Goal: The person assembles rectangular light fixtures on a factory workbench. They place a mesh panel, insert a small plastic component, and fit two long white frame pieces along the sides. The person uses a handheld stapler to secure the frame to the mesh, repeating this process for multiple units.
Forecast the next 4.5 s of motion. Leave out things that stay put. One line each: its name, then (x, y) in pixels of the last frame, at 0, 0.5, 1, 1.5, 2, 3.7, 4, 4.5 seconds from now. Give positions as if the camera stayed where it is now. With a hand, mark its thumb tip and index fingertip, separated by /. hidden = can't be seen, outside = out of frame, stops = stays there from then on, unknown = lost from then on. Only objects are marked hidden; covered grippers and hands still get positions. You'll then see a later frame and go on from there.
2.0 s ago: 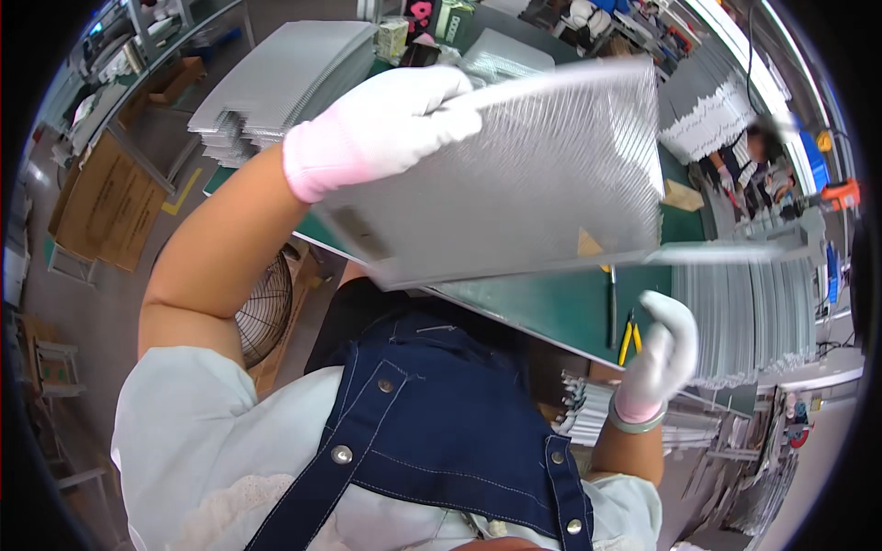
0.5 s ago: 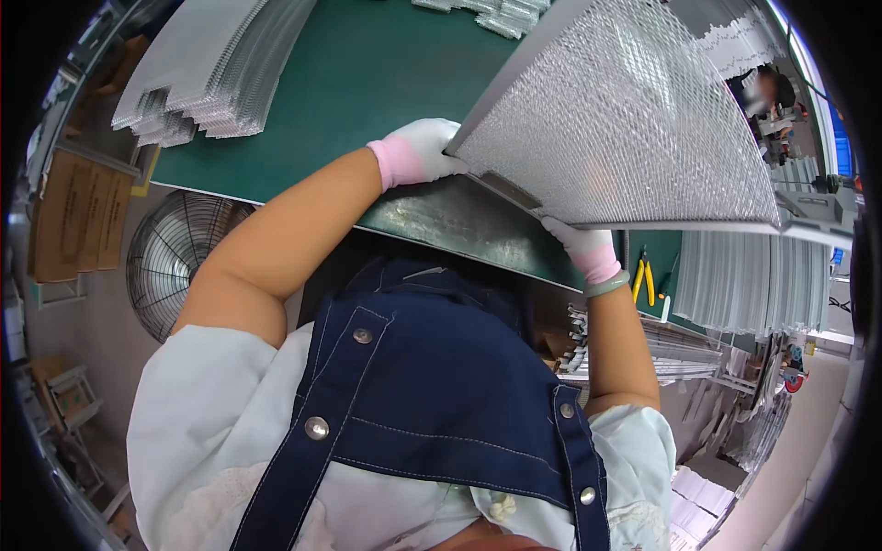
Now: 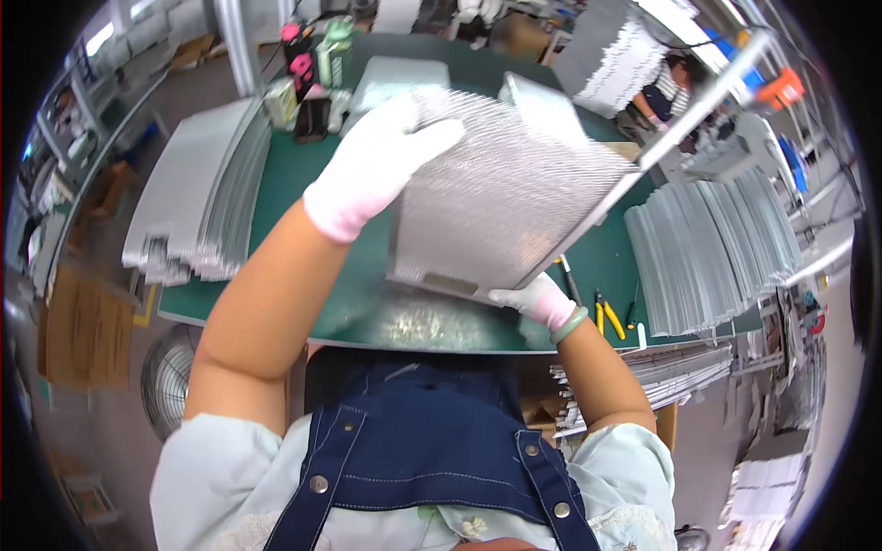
framed metal mesh panel: (496, 200) (499, 201) (498, 195) (495, 283) (474, 289) (479, 318) (477, 321) (484, 318)
left hand: (462, 137)/(462, 122) (453, 130)/(461, 99) (455, 126)/(462, 99) (471, 226)/(467, 198) (454, 211)/(428, 179) (484, 266)/(486, 221) (480, 258)/(477, 215) (470, 258)/(460, 225)
right hand: (496, 290)/(497, 259) (591, 176)/(619, 157) (576, 169)/(592, 106) (595, 242)/(593, 206) (546, 243)/(546, 221) (510, 252)/(518, 230) (503, 247)/(514, 231) (481, 261)/(498, 231)

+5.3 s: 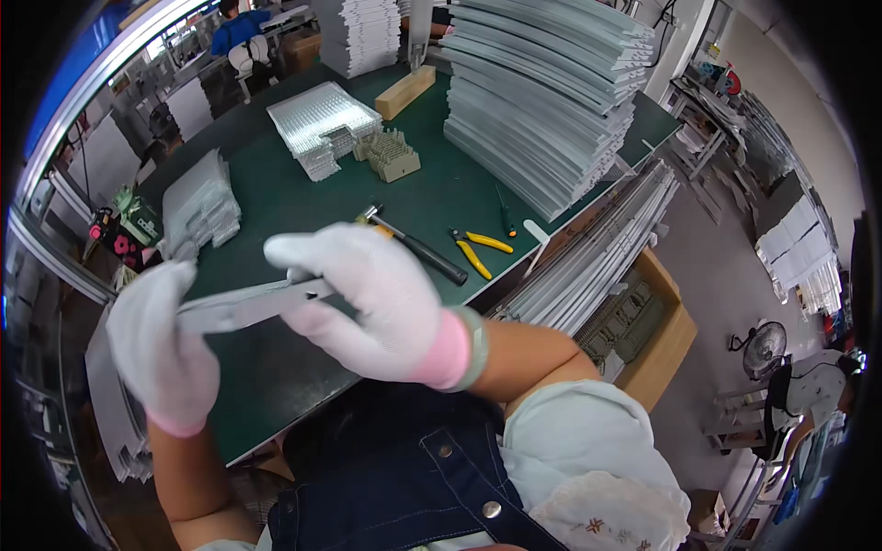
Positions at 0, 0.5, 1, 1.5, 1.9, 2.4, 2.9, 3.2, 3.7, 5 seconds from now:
framed metal mesh panel: (248, 306) (236, 284) (228, 279) (227, 274) (230, 274) (248, 260) (246, 247) stops
small hammer with black grip: (413, 245) (413, 245) (399, 230) (356, 273) (366, 235) (361, 288) stops
orange power screwdriver with gray screw feeder: (420, 21) (420, 21) (420, 21) (420, 21) (420, 21) (420, 21) outside (276, 126) (360, 92) (339, 108)
left hand: (191, 316)/(175, 268) (332, 309)/(299, 302) (335, 306)/(298, 295) (349, 305)/(304, 286) (350, 309)/(308, 288) (369, 294)/(332, 279) (369, 280)/(349, 244) (383, 270)/(367, 232) (381, 263)/(369, 236) (384, 270)/(366, 232)
right hand: (297, 312)/(282, 256) (352, 311)/(348, 280) (407, 245)/(423, 237) (425, 243)/(397, 227) (421, 259)/(397, 242) (441, 167)/(441, 162) outside outside outside (342, 50)/(325, 58)

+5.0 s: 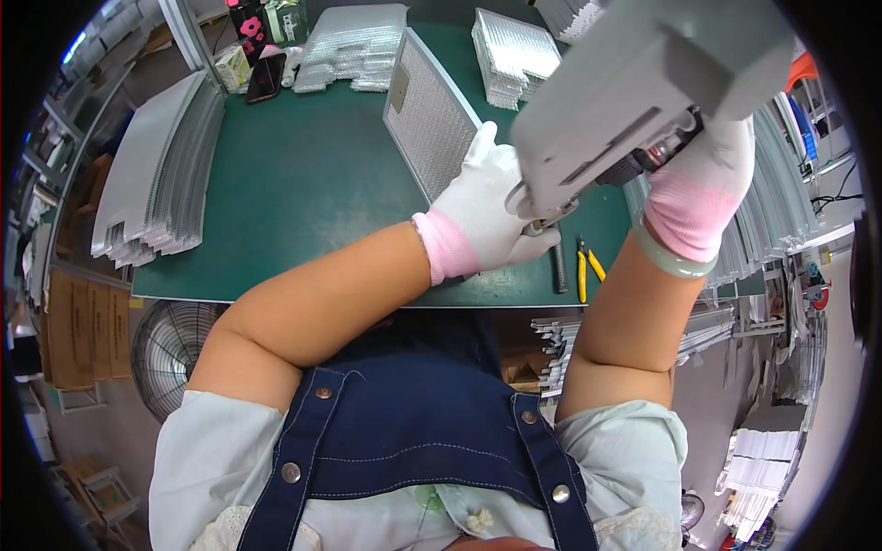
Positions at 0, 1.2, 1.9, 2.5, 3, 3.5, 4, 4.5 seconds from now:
framed metal mesh panel: (434, 121) (399, 208) (500, 334) (504, 330) (520, 305) (523, 307) (514, 309) (515, 309)
orange power screwdriver with gray screw feeder: (641, 96) (651, 133) (571, 146) (589, 150) (657, 142) (670, 136) (664, 126) (686, 154)
left hand: (549, 242)/(554, 197) (392, 117)/(390, 89) (447, 344)/(448, 333) (465, 336)/(468, 323) (500, 290)/(485, 276) (515, 289)/(493, 275) (517, 289)/(496, 275) (518, 281)/(502, 265)
right hand: (700, 76)/(685, 66) (726, 112)/(724, 119) (686, 100)/(682, 84) (716, 125)/(703, 108) (819, 164)/(814, 120) (754, 122)/(722, 86) (716, 104)/(675, 83) (693, 167)/(678, 148)

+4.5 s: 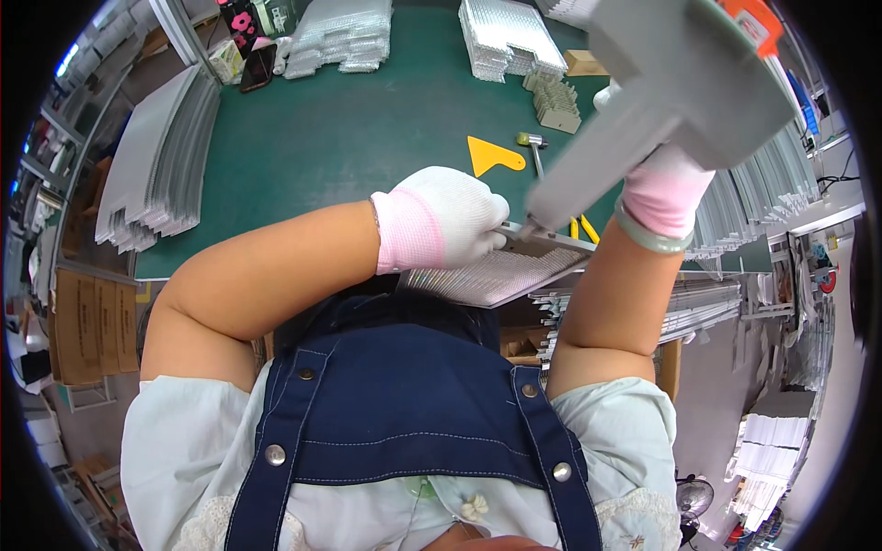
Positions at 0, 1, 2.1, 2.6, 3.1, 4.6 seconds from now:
framed metal mesh panel: (499, 270) (670, 119) (769, 99) (751, 102) stops
orange power screwdriver with gray screw feeder: (661, 103) (686, 17) stops
fine notched mesh sheet: hidden hidden (149, 146) (149, 146) (146, 155) (374, 176)
left hand: (495, 237)/(479, 222) (517, 276)/(569, 171) (309, 228)/(310, 185) (175, 191)/(164, 169) (105, 222)/(93, 219) (302, 39)/(289, 42)
right hand: (655, 98)/(638, 83) (567, 237)/(600, 158) (818, 142)/(819, 157) (785, 126)/(791, 125) (739, 134)/(758, 136) (376, 17)/(394, 3)

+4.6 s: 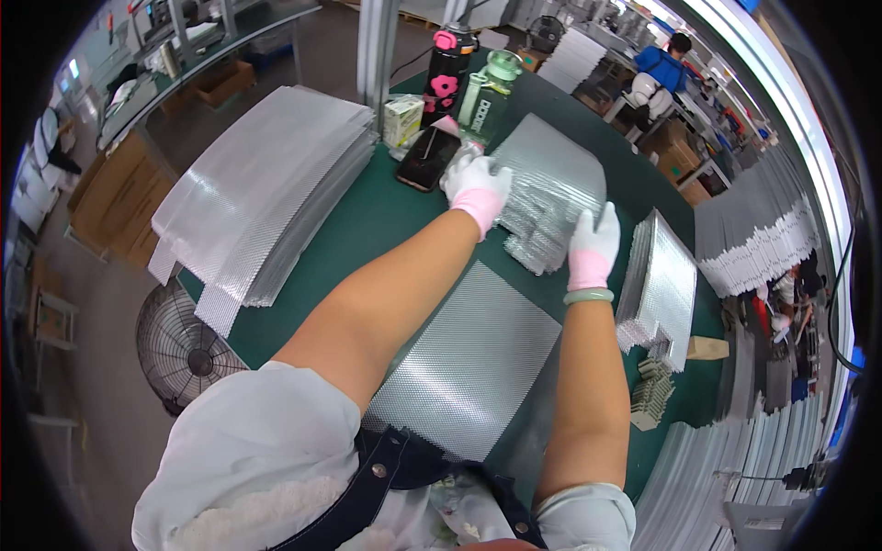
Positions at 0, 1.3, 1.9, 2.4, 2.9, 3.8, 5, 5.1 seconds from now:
corrugated notched mesh sheet: (544, 179) (608, 374) (568, 419) (481, 392) (464, 382) (464, 378) (481, 371) (481, 371)
left hand: (499, 170)/(484, 157) (435, 424)/(460, 378) (438, 420)/(449, 383) (423, 382)/(416, 343) (416, 367)/(412, 335) (412, 372)/(403, 347) (429, 417)/(445, 360) (429, 417)/(444, 359)
right hand: (583, 211)/(605, 203) (640, 428)/(653, 408) (596, 474)/(594, 454) (492, 435)/(527, 426) (487, 418)/(529, 408) (482, 420)/(525, 409) (644, 290)/(662, 294) (651, 289)/(667, 294)

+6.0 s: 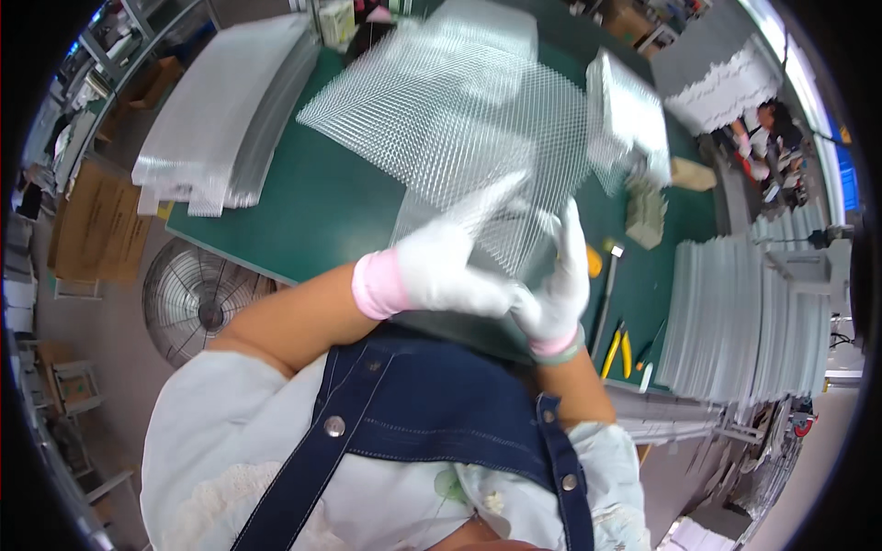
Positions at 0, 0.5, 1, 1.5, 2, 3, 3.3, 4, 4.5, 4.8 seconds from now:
fine notched mesh sheet: (462, 193) (462, 193) (462, 193) (465, 211) (464, 209) (456, 248) (447, 247) (445, 255) stops
corrugated notched mesh sheet: (463, 190) (463, 190) (463, 190) (464, 209) (465, 209) (455, 249) (447, 247) stops
shiny notched mesh sheet: (462, 131) (516, 191) (467, 207) (464, 209) (466, 209) (454, 251) (446, 249) stops
small gray-green plastic component: hidden hidden hidden hidden hidden (568, 356) (444, 359) (435, 335) stops
left hand: (503, 279)/(513, 176) (432, 229)/(412, 190) (428, 238)/(393, 216) (424, 232)/(393, 212) (424, 305)/(413, 278) (398, 323)/(392, 337) (403, 306)/(414, 325) (408, 329)/(414, 330) (410, 333)/(412, 337) (397, 346)/(390, 341)
right hand: (518, 282)/(583, 210) (542, 265)/(579, 236) (485, 250)/(533, 232) (489, 250)/(529, 237) (449, 321)/(473, 278) (557, 364)/(553, 342) (451, 362)/(445, 358) (436, 348)/(428, 337) (470, 338)/(455, 333) (456, 357)/(439, 362)

